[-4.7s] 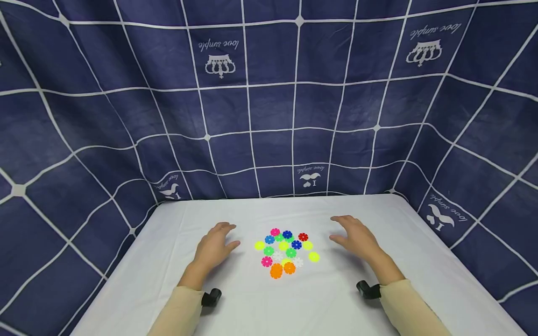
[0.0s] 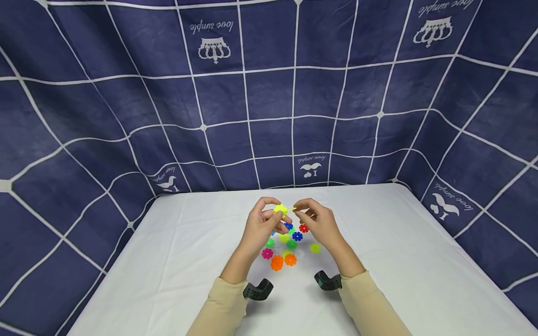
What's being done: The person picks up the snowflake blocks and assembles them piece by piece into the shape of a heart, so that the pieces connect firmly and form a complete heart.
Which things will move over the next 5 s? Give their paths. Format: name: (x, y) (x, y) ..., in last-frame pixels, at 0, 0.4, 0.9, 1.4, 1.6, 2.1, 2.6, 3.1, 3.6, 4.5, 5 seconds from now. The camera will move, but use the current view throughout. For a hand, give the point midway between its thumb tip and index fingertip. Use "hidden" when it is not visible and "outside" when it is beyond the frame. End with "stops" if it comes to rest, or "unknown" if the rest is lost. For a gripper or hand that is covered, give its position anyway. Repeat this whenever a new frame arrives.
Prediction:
yellow snowflake block: (280, 210) (279, 210) (282, 212) (283, 213) (282, 213) (283, 213) (286, 216) stops
dark blue snowflake block: (297, 236) (297, 236) (297, 238) (297, 239) (298, 234) (301, 214) (296, 210) (294, 211) (292, 212) (292, 211) (283, 209)
left hand: (279, 210) (278, 209) (282, 211) (281, 213) (281, 214) (281, 212) (284, 214) stops
right hand: (292, 212) (294, 228) (295, 241) (295, 240) (295, 236) (298, 214) (297, 210) (292, 211) (290, 214) (290, 210) (298, 207)

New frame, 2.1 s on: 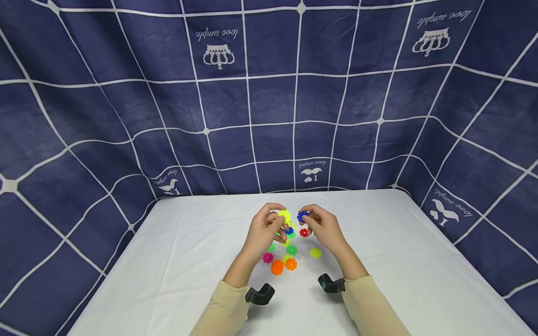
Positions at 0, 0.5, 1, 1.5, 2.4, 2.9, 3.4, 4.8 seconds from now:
yellow snowflake block: (288, 223) hidden hidden hidden hidden (298, 219) (294, 217) (288, 211)
dark blue snowflake block: (303, 217) (298, 213) (296, 213) (294, 214) (294, 213) (286, 211) (281, 212) (275, 216)
yellow snowflake block: (315, 252) (315, 252) (315, 252) (315, 252) (315, 252) (315, 252) (315, 252) (314, 240)
right hand: (299, 217) (298, 213) (294, 214) (292, 217) (291, 213) (300, 210) (303, 230) (310, 243)

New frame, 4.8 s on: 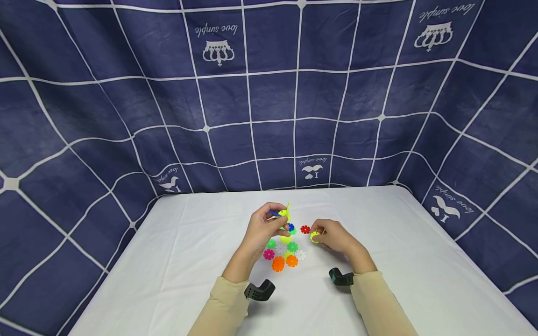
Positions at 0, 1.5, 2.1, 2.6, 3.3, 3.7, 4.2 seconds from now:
yellow snowflake block: (284, 216) (291, 222) (290, 222) (291, 221) (295, 232) (293, 231) (289, 225)
yellow snowflake block: (288, 208) (298, 217) (296, 218) (297, 217) (298, 223) (295, 222) (289, 215)
dark blue snowflake block: (276, 214) (283, 220) (281, 219) (282, 219) (284, 228) (281, 226) (276, 222)
yellow snowflake block: (315, 237) (304, 211) (301, 213) (303, 211) (302, 214) (297, 210) (290, 205)
left hand: (285, 216) (294, 224) (293, 225) (294, 225) (298, 221) (294, 217) (287, 209)
right hand: (310, 240) (301, 209) (298, 210) (299, 208) (298, 209) (301, 206) (297, 233)

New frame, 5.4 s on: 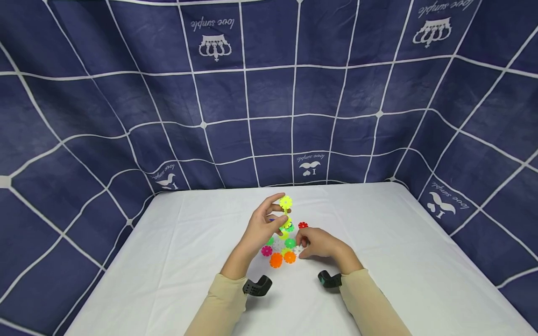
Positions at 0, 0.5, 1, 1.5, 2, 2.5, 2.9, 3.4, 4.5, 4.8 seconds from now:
yellow snowflake block: (287, 222) (288, 224) (288, 226) (289, 227) (284, 230) stops
yellow snowflake block: (286, 212) (287, 214) (288, 216) (289, 218) (284, 220) stops
dark blue snowflake block: (272, 220) (273, 221) (274, 224) (275, 226) (275, 229) (277, 233) (275, 234) (275, 233) stops
white snowflake block: (298, 249) (301, 221) (302, 206) (300, 206) (295, 208) stops
right hand: (296, 255) (296, 224) (300, 207) (298, 209) (292, 212) stops

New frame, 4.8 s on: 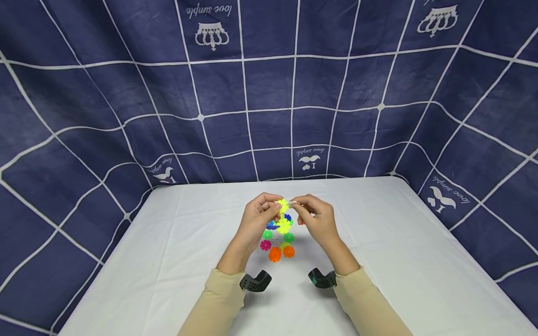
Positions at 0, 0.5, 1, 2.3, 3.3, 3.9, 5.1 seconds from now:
yellow snowflake block: (282, 204) (281, 207) (281, 207) (273, 207) (271, 207) (272, 210) (274, 210)
white snowflake block: (293, 203) (292, 206) (292, 206) (284, 205) (281, 204) (282, 206) (285, 208)
orange snowflake block: (288, 251) (288, 251) (288, 251) (288, 251) (288, 251) (291, 250) (300, 202)
right hand: (289, 208) (286, 209) (286, 209) (288, 208) (284, 255) (287, 252) (296, 202)

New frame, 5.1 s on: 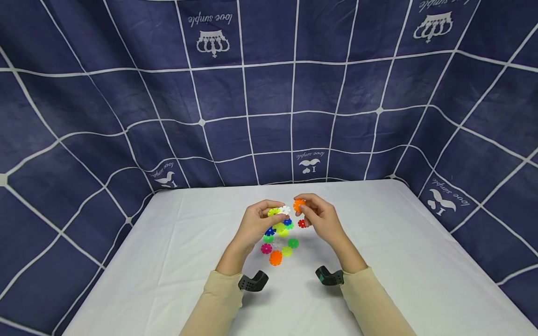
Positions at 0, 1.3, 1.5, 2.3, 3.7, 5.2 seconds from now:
orange snowflake block: (299, 204) (291, 205) (293, 205) (289, 206) (286, 208) (284, 210)
yellow snowflake block: (287, 251) (287, 251) (287, 251) (287, 251) (286, 250) (296, 214)
right hand: (296, 205) (288, 205) (289, 205) (293, 204) (283, 254) (292, 214)

